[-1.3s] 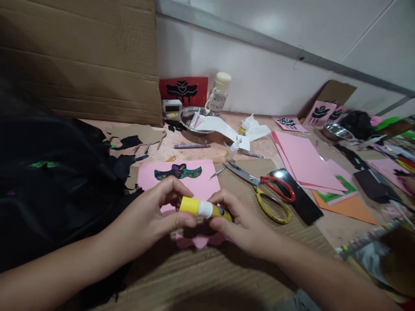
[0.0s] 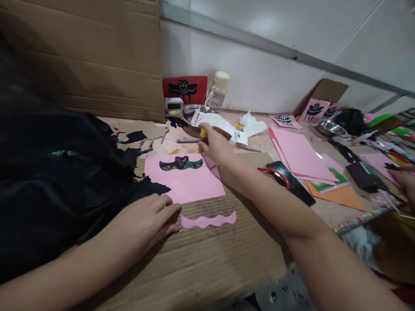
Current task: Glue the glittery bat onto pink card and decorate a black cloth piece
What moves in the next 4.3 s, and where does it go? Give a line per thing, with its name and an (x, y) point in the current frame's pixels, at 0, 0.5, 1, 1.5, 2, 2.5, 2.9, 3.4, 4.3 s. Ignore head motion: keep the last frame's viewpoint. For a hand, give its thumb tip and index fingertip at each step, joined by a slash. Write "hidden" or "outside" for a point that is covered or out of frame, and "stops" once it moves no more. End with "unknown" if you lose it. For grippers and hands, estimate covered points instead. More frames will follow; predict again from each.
pink card with glittery bat: (184, 179) (184, 179) (195, 179) (181, 182) (181, 182) (181, 182) (181, 182) (183, 183) (185, 189)
wavy black glitter strip with pink back: (208, 221) (208, 221) (208, 221) (208, 221) (208, 221) (208, 221) (206, 220) (218, 227) (211, 244)
metal tweezers: (217, 165) (217, 165) (237, 167) (246, 223) (217, 231) (214, 226) (227, 222) (241, 226) (233, 242)
left hand: (176, 220)/(180, 213) (175, 221)/(178, 225) unknown
right hand: (200, 141)/(199, 124) (225, 161)/(216, 160) (241, 170)/(233, 168) (247, 224)/(239, 222) (223, 239)/(218, 234) (219, 235)/(215, 229) (233, 227)/(225, 223) (245, 228)/(236, 226) (241, 242)/(230, 243)

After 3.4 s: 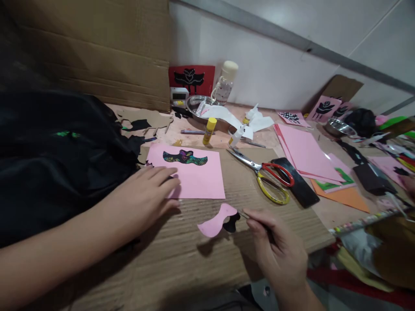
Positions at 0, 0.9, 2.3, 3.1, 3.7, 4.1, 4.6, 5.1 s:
pink card with glittery bat: (186, 173) (188, 179) (205, 191) stops
wavy black glitter strip with pink back: (222, 216) (214, 231) (212, 220) (199, 234) (210, 214) (210, 211) (200, 191) (202, 188)
metal tweezers: (245, 216) (234, 225) (230, 219) (253, 181) stops
left hand: (178, 199)/(178, 188) (173, 148)/(166, 152) (211, 212)/(207, 210) unknown
right hand: (249, 219)/(240, 216) (245, 232)/(234, 231) (244, 224)/(233, 216) (211, 234)/(199, 230) (220, 197)/(210, 187) (219, 198)/(215, 195) (224, 185)/(231, 185) (229, 192)/(229, 195)

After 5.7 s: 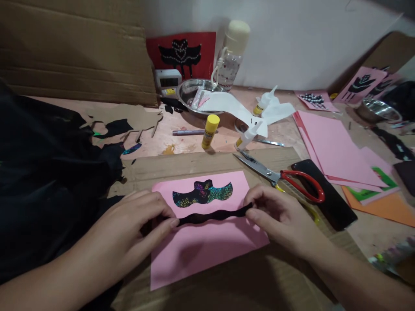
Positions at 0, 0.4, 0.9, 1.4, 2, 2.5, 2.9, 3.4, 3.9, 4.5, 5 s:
wavy black glitter strip with pink back: (209, 216) (205, 210) stops
left hand: (178, 218)/(173, 227) (185, 208)/(173, 220) (183, 202)/(170, 218) (187, 200)/(173, 216) (188, 202)/(174, 215) (188, 202)/(174, 216) (187, 201)/(174, 216) (187, 203)/(174, 216) (185, 203)/(170, 216) (185, 204)/(172, 216) (182, 203)/(170, 216)
right hand: (242, 211)/(244, 213) (234, 200)/(237, 210) (231, 199)/(239, 208) (227, 200)/(238, 207) (229, 199)/(239, 208) (229, 198)/(238, 207) (229, 199)/(239, 207) (230, 199)/(239, 207) (235, 197)/(240, 205) (235, 198)/(240, 206) (235, 197)/(238, 203)

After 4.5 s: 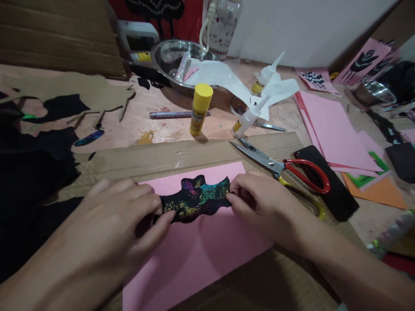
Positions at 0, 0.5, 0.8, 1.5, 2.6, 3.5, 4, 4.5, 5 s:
left hand: (169, 209)/(154, 225) (166, 208)/(152, 225) (168, 207)/(152, 225) (167, 210)/(152, 231) (160, 210)/(149, 231) (152, 210)/(144, 230) (152, 207)/(145, 226) (164, 278)/(176, 250) (155, 279)/(175, 241)
right hand: (233, 195)/(240, 205) (233, 193)/(237, 201) (235, 192)/(237, 201) (220, 209)/(214, 190) (197, 257)/(177, 212) (195, 262)/(176, 212) (197, 259)/(179, 210) (208, 273)/(192, 212) (216, 258)/(197, 218)

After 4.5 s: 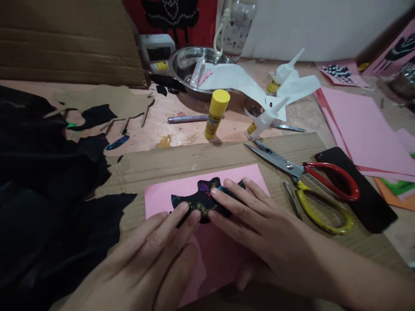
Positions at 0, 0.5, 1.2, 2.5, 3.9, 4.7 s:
pink card with glittery bat: (209, 230) (209, 230) (209, 230) (219, 246) (219, 240) (220, 224)
wavy black glitter strip with pink back: (207, 214) (207, 214) (207, 214) (216, 218) (216, 225) (221, 213)
left hand: (183, 274)/(193, 249) (174, 274)/(193, 241) (175, 259)/(208, 229) (164, 227)/(150, 230) outside (195, 250)/(208, 218)
right hand: (225, 274)/(208, 214) (232, 260)/(212, 219) (229, 256)/(226, 236) (287, 284)/(278, 272) outside (279, 281)/(273, 220)

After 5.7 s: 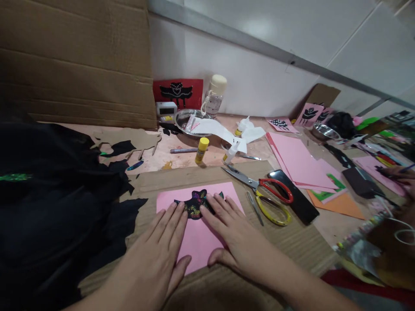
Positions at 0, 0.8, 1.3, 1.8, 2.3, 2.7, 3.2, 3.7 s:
pink card with glittery bat: (200, 225) (204, 226) (198, 196) (201, 230) (194, 235) stops
wavy black glitter strip with pink back: (197, 213) (204, 213) (197, 190) (201, 228) (194, 234) stops
left hand: (186, 254)/(194, 215) (183, 227)/(176, 189) unknown
right hand: (205, 262)/(200, 208) (227, 209)/(229, 183) (235, 189)/(232, 169) unknown

